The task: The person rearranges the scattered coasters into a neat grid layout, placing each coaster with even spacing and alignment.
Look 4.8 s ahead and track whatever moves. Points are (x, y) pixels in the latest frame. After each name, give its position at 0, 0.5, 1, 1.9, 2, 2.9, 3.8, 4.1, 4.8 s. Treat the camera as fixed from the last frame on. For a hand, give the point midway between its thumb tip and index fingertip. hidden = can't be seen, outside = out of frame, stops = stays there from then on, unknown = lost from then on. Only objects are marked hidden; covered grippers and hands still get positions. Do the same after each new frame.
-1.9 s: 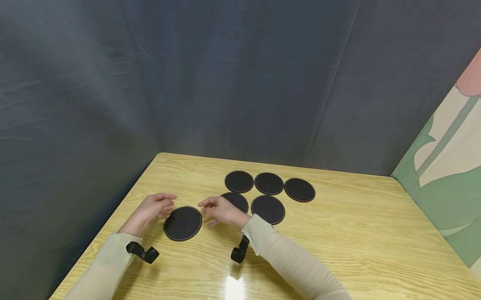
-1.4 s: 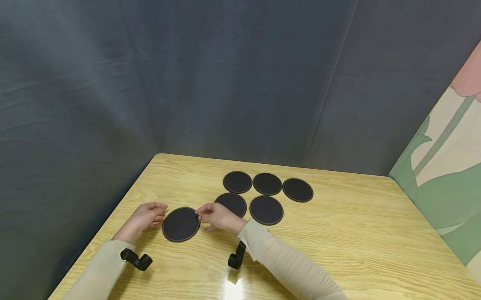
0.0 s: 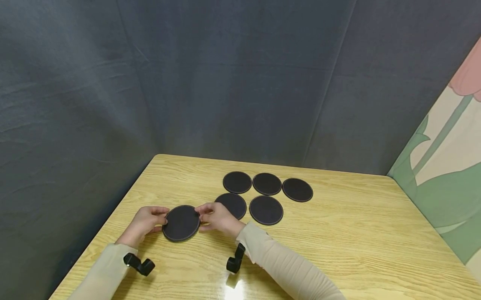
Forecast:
round black coaster: (181, 223) (184, 219) (189, 216) (206, 208) (207, 207) (225, 204) (247, 202) (255, 202) (273, 207)
left hand: (173, 216) (176, 211) (181, 208) (199, 200) (200, 199) (218, 195) (239, 193) (248, 194) (265, 199)
right hand: (202, 215) (205, 213) (210, 211) (227, 203) (228, 202) (246, 199) (267, 198) (275, 199) (293, 202)

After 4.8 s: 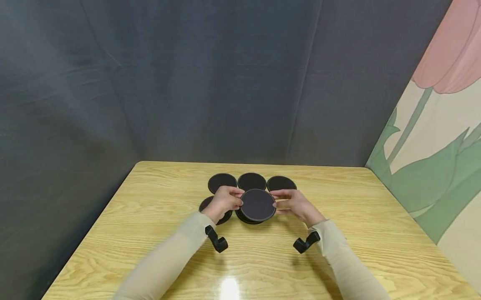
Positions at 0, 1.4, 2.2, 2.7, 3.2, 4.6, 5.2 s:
round black coaster: (258, 205) (286, 213) stops
left hand: (250, 198) (276, 202) (279, 203) (279, 203) (278, 208) (274, 207) (274, 206)
right hand: (277, 199) (302, 206) stops

